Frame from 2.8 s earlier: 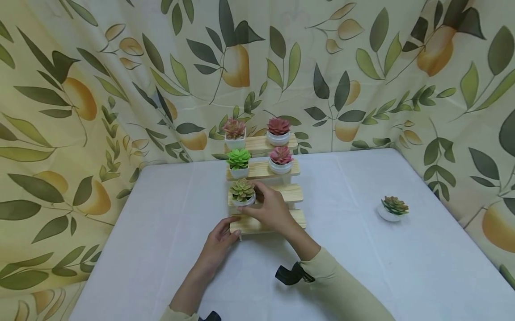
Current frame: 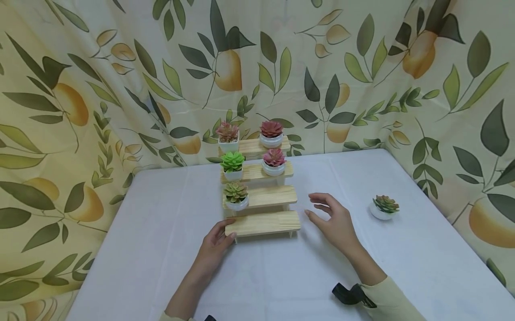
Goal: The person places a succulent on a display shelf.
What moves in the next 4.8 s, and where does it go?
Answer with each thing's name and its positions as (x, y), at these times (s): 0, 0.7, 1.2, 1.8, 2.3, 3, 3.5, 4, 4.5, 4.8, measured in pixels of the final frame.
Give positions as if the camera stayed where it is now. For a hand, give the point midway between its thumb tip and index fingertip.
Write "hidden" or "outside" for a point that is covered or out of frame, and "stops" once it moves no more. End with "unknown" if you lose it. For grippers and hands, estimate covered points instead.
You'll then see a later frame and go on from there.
dark green red-tipped succulent in round white pot: (384, 208) (384, 208) (384, 207) (383, 207) (377, 206) (346, 201) (318, 196) (290, 193) (277, 192) (276, 191)
right hand: (316, 203) (398, 201) (398, 208) (394, 206) (388, 205) (354, 202) (326, 197) (299, 194) (286, 193) (286, 192)

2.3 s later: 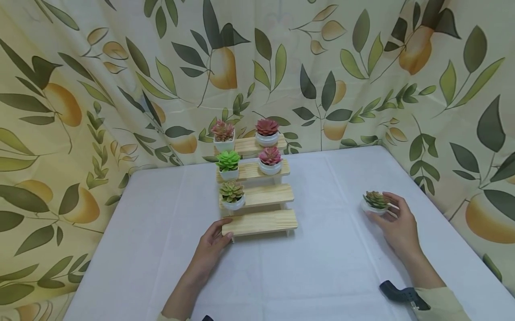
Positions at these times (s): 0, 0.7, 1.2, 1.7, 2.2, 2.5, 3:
dark green red-tipped succulent in round white pot: (374, 203) (343, 199) (314, 195) (286, 192) (273, 191) stops
right hand: (385, 202) (350, 200) (323, 196) (295, 192) (283, 192) stops

